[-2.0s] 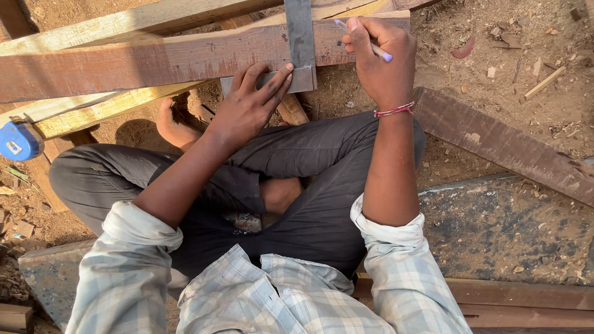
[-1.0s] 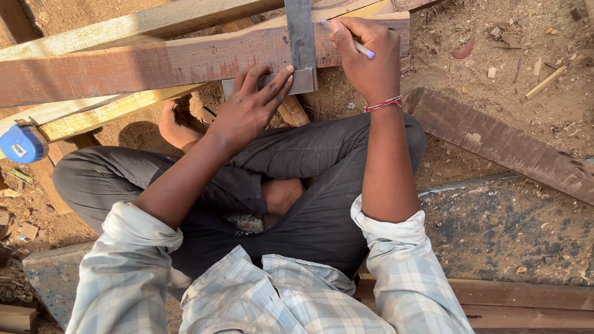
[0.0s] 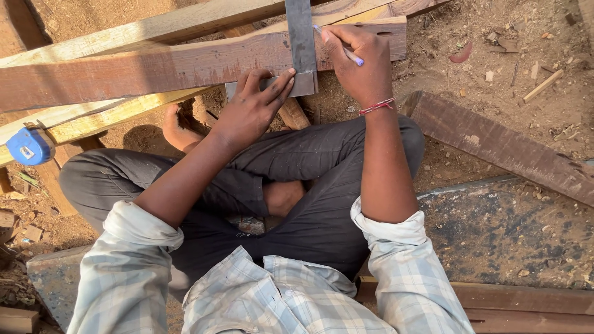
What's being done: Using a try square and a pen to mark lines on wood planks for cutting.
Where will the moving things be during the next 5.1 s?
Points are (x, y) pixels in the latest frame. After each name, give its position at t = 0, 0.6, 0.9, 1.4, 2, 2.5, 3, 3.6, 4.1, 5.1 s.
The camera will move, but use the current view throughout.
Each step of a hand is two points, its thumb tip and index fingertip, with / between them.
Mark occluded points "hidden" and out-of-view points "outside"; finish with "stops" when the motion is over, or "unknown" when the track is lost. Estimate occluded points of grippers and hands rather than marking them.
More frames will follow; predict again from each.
metal try square: (301, 56) (225, 52) (91, 49) (48, 60) (67, 78) (173, 59) (197, 56) (181, 56) stops
ballpoint pen: (342, 47) (378, 35) (243, 61) (182, 53) outside outside outside outside outside outside
reddish-brown wood plank: (153, 71) (153, 71) (153, 71) (14, 99) (432, 29) (465, 2) outside outside outside (333, 5)
left hand: (269, 105)/(291, 78) (223, 117)/(214, 78) (109, 106)/(108, 76) (86, 107)/(69, 78) (118, 126)/(78, 84) (178, 120)/(171, 90) (196, 124)/(198, 90) (182, 122)/(184, 86) (182, 117)/(180, 78) (184, 108)/(181, 73)
right hand: (325, 32)/(325, 29) (361, 25)/(357, 4) (225, 106)/(222, 43) (189, 108)/(164, 51) (477, 60)/outside (398, 39)/outside (410, 41)/outside (368, 49)/outside (381, 24)/outside (370, 16)/outside

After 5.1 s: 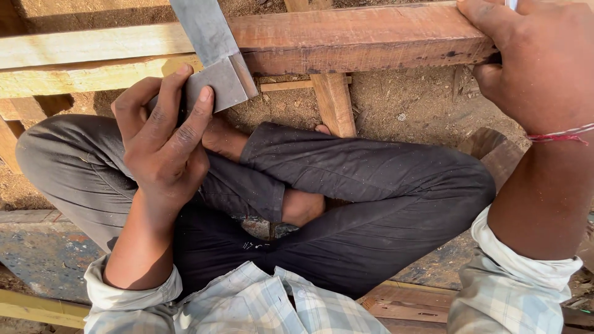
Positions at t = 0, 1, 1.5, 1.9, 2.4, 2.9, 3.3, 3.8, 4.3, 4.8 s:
metal try square: (213, 48) (324, 81) (324, 81) (324, 79) stops
ballpoint pen: (511, 5) (465, 52) (473, 60) (416, 111) (395, 87) (417, 142) (417, 93) (420, 93) (422, 94) (391, 129)
reddish-brown wood plank: (455, 35) (520, 68) (537, 80) (592, 148) stops
left hand: (204, 127)/(212, 90) (282, 138)/(315, 111) (286, 136)/(312, 109) (283, 140)/(308, 109) (284, 136)/(306, 108) (282, 131)/(304, 106) (285, 131)/(311, 110) (289, 132)/(318, 109) (285, 128)/(312, 107) (285, 132)/(311, 105)
right hand: (488, 57)/(468, 13) (454, 79)/(459, 44) (458, 79)/(463, 35) (417, 121)/(430, 52) (400, 84)/(394, 66) (407, 150)/(396, 136) (391, 92)/(405, 59) (400, 86)/(407, 55) (403, 88)/(409, 57) (393, 121)/(381, 103)

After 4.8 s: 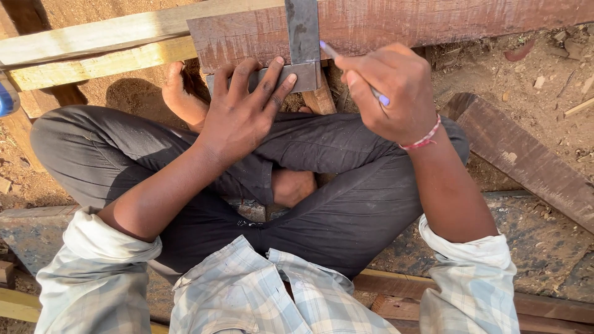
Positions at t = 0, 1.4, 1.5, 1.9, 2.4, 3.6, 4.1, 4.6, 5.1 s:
metal try square: (302, 48) outside (149, 0) (137, 2) (137, 2) (137, 2) (137, 2) outside (62, 56)
ballpoint pen: (355, 73) (567, 36) (562, 32) (547, 28) (529, 23) outside (254, 82) (261, 29) (186, 8)
reddish-brown wood plank: (483, 17) (528, 8) (527, 6) (525, 23) (512, 84) outside hidden hidden hidden
left hand: (270, 103)/(290, 74) (188, 72)/(170, 41) (235, 79)/(199, 22) (262, 84)/(248, 22) (242, 131)/(213, 98) outside outside (186, 74)/(170, 55) (93, 75)/(81, 56)
right hand: (355, 65)/(343, 51) outside outside (568, 3)/outside outside outside (226, 103)/(225, 80) (245, 77)/(244, 41) (206, 76)/(170, 23)

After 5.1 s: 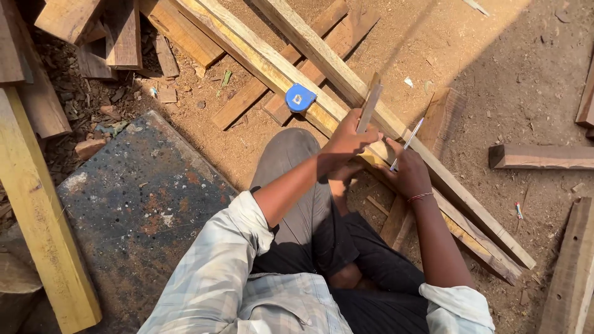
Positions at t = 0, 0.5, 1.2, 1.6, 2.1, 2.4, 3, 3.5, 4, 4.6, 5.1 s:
metal try square: (368, 111) (267, 53) (285, 68) (275, 60) (255, 76) (221, 99) (233, 111) (379, 128) (449, 201) (462, 235) (463, 238)
ballpoint pen: (407, 143) (370, 118) (372, 118) (380, 119) (402, 120) (408, 120) (360, 91) (490, 267) (502, 282) (492, 271) (494, 274)
pale wide wood plank: (329, 105) (328, 104) (325, 109) (318, 93) (333, 81) (354, 80) (311, 57) (336, 85) (379, 122) (381, 136) (381, 143)
blue tape measure: (299, 98) (299, 98) (300, 100) (288, 96) (285, 115) (304, 135) stops
left hand: (377, 130)/(370, 117) (287, 122)/(264, 76) (293, 119)/(277, 96) (294, 112)/(275, 92) (278, 126)/(262, 108) (256, 138)/(236, 134) (265, 155)/(245, 154) (353, 181)/(354, 160) (404, 229)/(426, 210) (416, 230)/(442, 226) (417, 243)/(442, 238)
right hand: (376, 166)/(389, 138) (342, 149)/(362, 120) (340, 143)/(357, 118) (343, 143)/(364, 113) (364, 145)/(381, 116) (356, 140)/(389, 115) (328, 115)/(357, 84) (443, 280)/(483, 250) (472, 276)/(482, 265) (471, 273)/(481, 265) (466, 273)/(483, 264)

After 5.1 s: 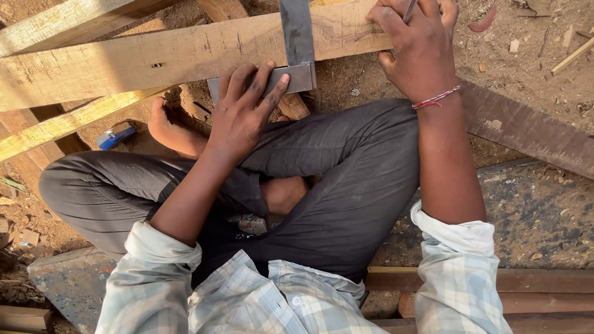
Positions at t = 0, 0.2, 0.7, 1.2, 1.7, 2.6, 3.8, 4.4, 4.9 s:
ballpoint pen: (409, 11) (407, 14) (410, 16) (406, 27) (360, 28) (339, 30) (401, 35) stops
left hand: (280, 111)/(287, 76) (280, 106)/(288, 74) (285, 111)/(288, 74) (288, 113)/(288, 72) (272, 100)/(285, 68) (275, 99)/(285, 66) (276, 98)/(293, 69) (278, 105)/(290, 69) (274, 99)/(290, 70)
right hand: (383, 51)/(377, 24) (383, 49)/(380, 29) (381, 51)/(377, 16) (376, 57)/(388, 10) (357, 19)/(353, 14) (336, 26)/(330, 17) (387, 14)/(385, 4) (387, 20)/(380, 9) (387, 18)/(381, 12)

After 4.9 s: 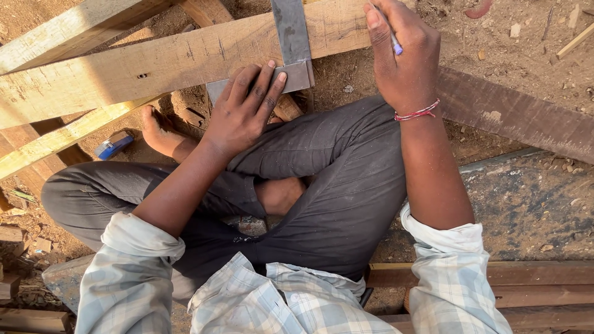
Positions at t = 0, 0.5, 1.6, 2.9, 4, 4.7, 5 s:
metal try square: (292, 48) (293, 48) (292, 43) (51, 59) outside (98, 87) (132, 75)
ballpoint pen: (388, 32) (388, 33) (334, 33) (242, 37) outside outside (211, 2)
pale wide wood plank: (116, 75) (116, 75) (116, 75) (116, 75) outside outside outside
left hand: (268, 100)/(281, 71) (263, 100)/(279, 71) (264, 99)/(279, 68) (106, 105)/(78, 72) (35, 150)/(27, 106) (113, 147)/(101, 115) (136, 130)/(130, 106)
right hand: (374, 15)/(369, 7) (377, 21)/(369, 7) (338, 33)/(325, 18) (223, 97)/(223, 46) (518, 24)/outside (297, 74)/outside (243, 74)/(198, 11)

